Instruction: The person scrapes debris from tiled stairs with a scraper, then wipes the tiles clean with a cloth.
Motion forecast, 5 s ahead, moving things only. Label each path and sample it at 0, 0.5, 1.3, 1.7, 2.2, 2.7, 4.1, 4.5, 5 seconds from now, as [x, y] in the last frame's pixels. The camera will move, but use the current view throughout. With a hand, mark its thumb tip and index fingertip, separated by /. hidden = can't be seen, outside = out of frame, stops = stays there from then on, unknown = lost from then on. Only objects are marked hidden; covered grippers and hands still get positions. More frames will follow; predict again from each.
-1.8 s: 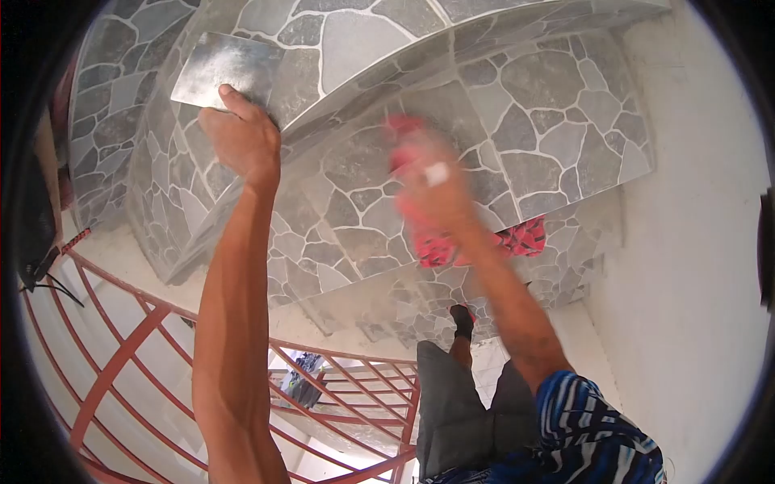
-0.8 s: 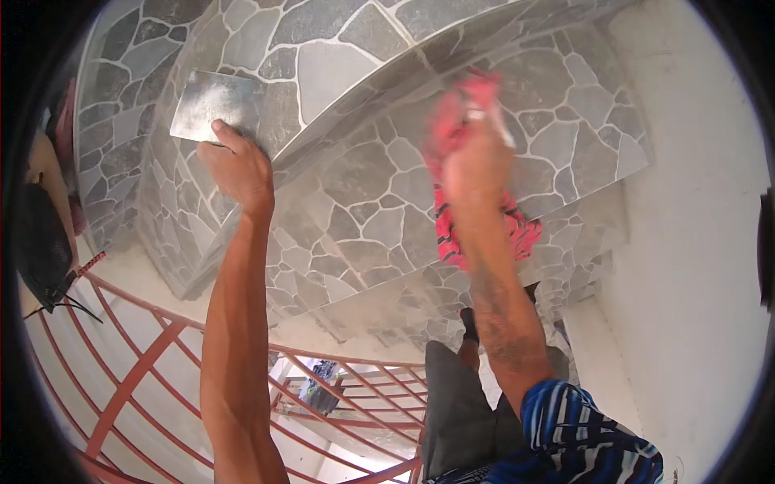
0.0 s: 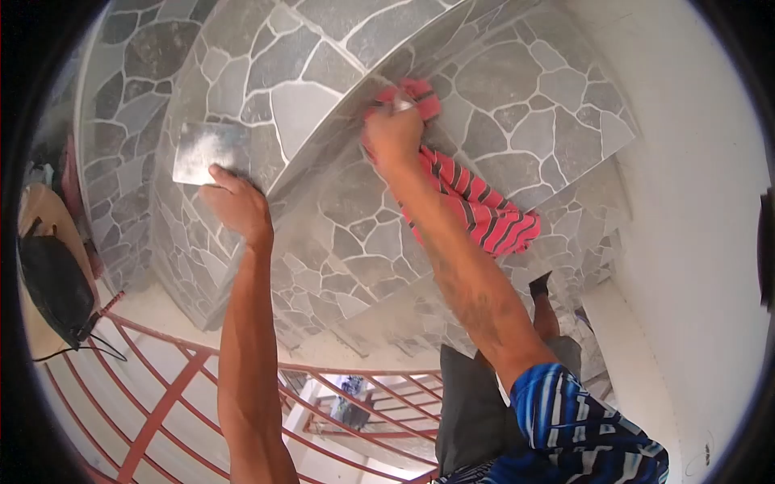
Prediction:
pink-red striped cloth: [460, 191] [468, 194] [474, 194] [475, 194] [475, 191] [484, 196] [518, 178] [477, 197] [469, 183]
right hand: [385, 101]/[389, 97] [394, 103]/[394, 96] [400, 93]/[398, 91] [396, 98]/[396, 99] [401, 97]/[399, 92] [398, 89]/[396, 84] [406, 58]/[420, 46] [397, 99]/[409, 83] [482, 59]/[483, 61]

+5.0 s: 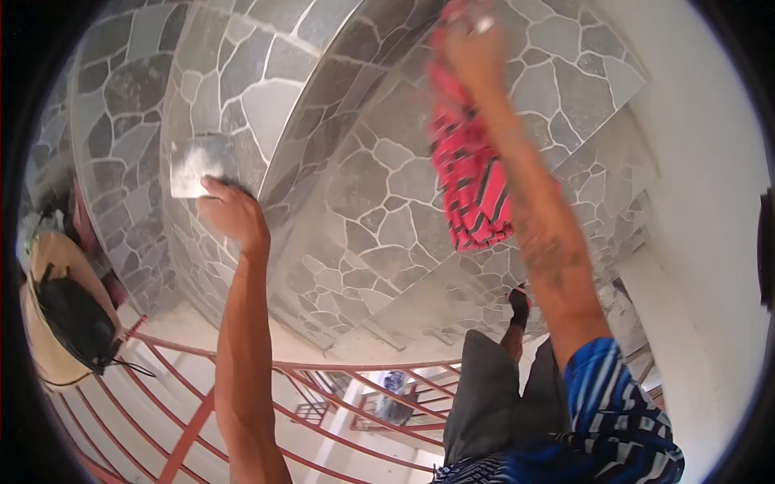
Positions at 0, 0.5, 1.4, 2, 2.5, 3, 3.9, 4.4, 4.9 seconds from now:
square metal scraper: [202, 167] [202, 165] [202, 166] [197, 173] [232, 184] [363, 153] [449, 172] [386, 110] [378, 93]
pink-red striped cloth: [466, 151] [432, 232] [453, 207] [559, 169] [572, 160] [573, 152] [573, 161] stops
left hand: [207, 175]/[220, 195] [205, 175]/[217, 194] [205, 175]/[215, 193] [200, 182]/[208, 194] [235, 208]/[244, 215] [339, 173]/[333, 176] [405, 170]/[405, 171] [379, 24]/outside [364, 16]/outside
right hand: [454, 17]/[458, 21] [334, 179]/[335, 169] [439, 115]/[449, 100] [552, 81]/[559, 54] [551, 83]/[558, 54] [552, 85]/[557, 55] [462, 161]/[449, 146] [382, 111]/[393, 101] [383, 96]/[392, 86]

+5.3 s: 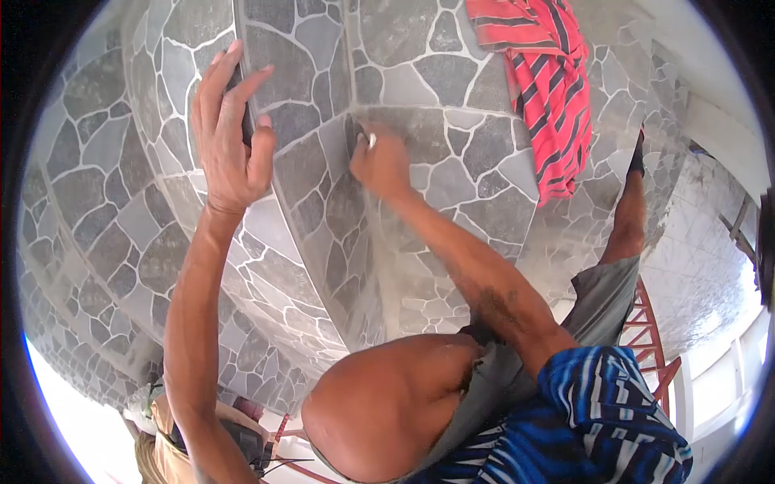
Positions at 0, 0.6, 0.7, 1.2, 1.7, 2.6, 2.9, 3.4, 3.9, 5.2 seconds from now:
square metal scraper: [355, 137] [350, 134] [352, 131] [352, 128] [350, 126] [378, 150] [355, 134] [356, 137] [367, 174] [363, 186]
right hand: [361, 136]/[363, 122] [357, 137]/[359, 119] [358, 133]/[359, 115] [360, 126]/[360, 111] [357, 126]/[359, 111] [372, 118]/[376, 107] [358, 121]/[360, 112] [361, 128]/[361, 120] [367, 175]/[367, 160] [364, 184]/[365, 170]

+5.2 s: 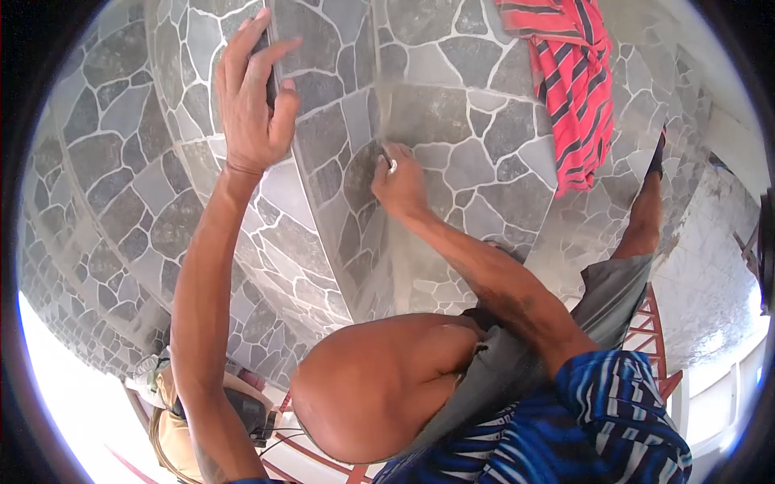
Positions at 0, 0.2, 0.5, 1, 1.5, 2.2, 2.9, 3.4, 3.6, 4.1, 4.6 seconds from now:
square metal scraper: [383, 161] [383, 161] [382, 157] [393, 151] [396, 161] [396, 176] [391, 181] [394, 182] [395, 182] [394, 182] [466, 128]
left hand: [289, 77]/[295, 38] [290, 77]/[297, 40] [288, 83]/[296, 45] [288, 80]/[296, 43] [288, 90]/[296, 45] [278, 91]/[283, 44] [277, 89]/[283, 43] [277, 88]/[283, 42] [276, 89]/[283, 45] [292, 75]/[299, 32] [288, 83]/[284, 43]
right hand: [384, 159]/[385, 145] [383, 158]/[386, 144] [384, 157]/[386, 146] [393, 141]/[395, 133] [395, 134]/[401, 130] [393, 152]/[399, 150] [387, 153]/[388, 141] [383, 151]/[387, 142] [386, 154]/[387, 145] [385, 148]/[388, 141] [458, 107]/[457, 86]

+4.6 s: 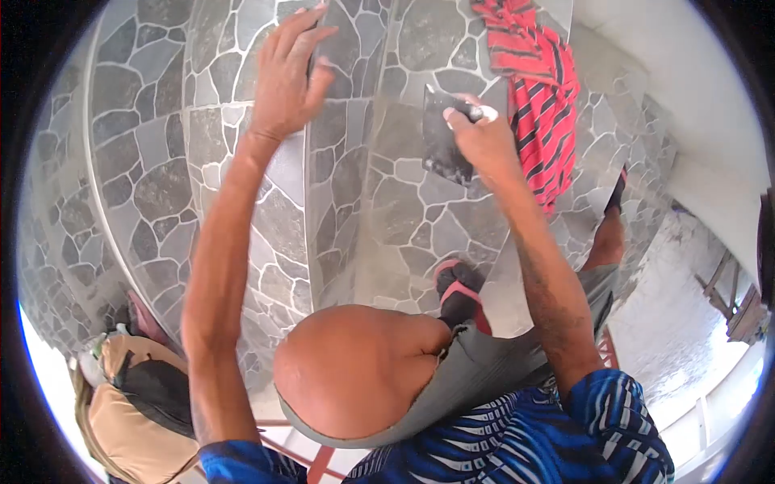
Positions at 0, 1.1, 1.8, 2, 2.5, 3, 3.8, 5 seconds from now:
square metal scraper: [449, 137] [302, 283] [300, 283] [299, 283] [300, 284] [302, 283] [300, 269] [302, 265]
pink-red striped cloth: [536, 97] [501, 95] [485, 130] [482, 199] [515, 94] [533, 87] [464, 148] [510, 159]
left hand: [329, 62]/[337, 31] [276, 283]/[284, 278] [275, 281]/[284, 281] [274, 281]/[284, 285] [276, 282]/[285, 280] [280, 280]/[289, 283] [273, 279]/[288, 285] [271, 278]/[279, 276]
right hand: [447, 117]/[447, 104] [415, 62]/[423, 54] [385, 98]/[390, 79] [384, 238]/[375, 217] [434, 72]/[440, 54] [471, 85]/[478, 68] [412, 134]/[390, 111] [480, 151]/[459, 134]

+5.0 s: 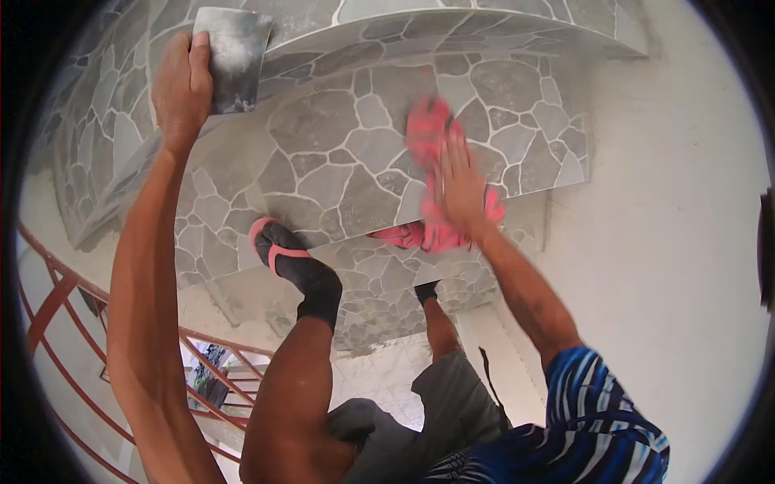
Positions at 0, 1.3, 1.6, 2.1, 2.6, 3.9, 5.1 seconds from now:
square metal scraper: [232, 60] [235, 60] [235, 60] [237, 58] [237, 59] [239, 66] [419, 81]
pink-red striped cloth: [438, 194] [458, 156] [377, 204] [387, 171] [435, 173] [416, 172] [416, 189]
left hand: [203, 32]/[199, 44] [206, 36]/[200, 49] [204, 36]/[197, 51] [207, 36]/[199, 46] [206, 36]/[199, 47] [204, 40]/[198, 49] [323, 206]/[323, 166]
right hand: [439, 168]/[445, 143] [404, 80]/[417, 67] [278, 172]/[266, 155] [284, 126]/[289, 105] [430, 80]/[437, 75] [400, 81]/[397, 70] [415, 96]/[393, 74]

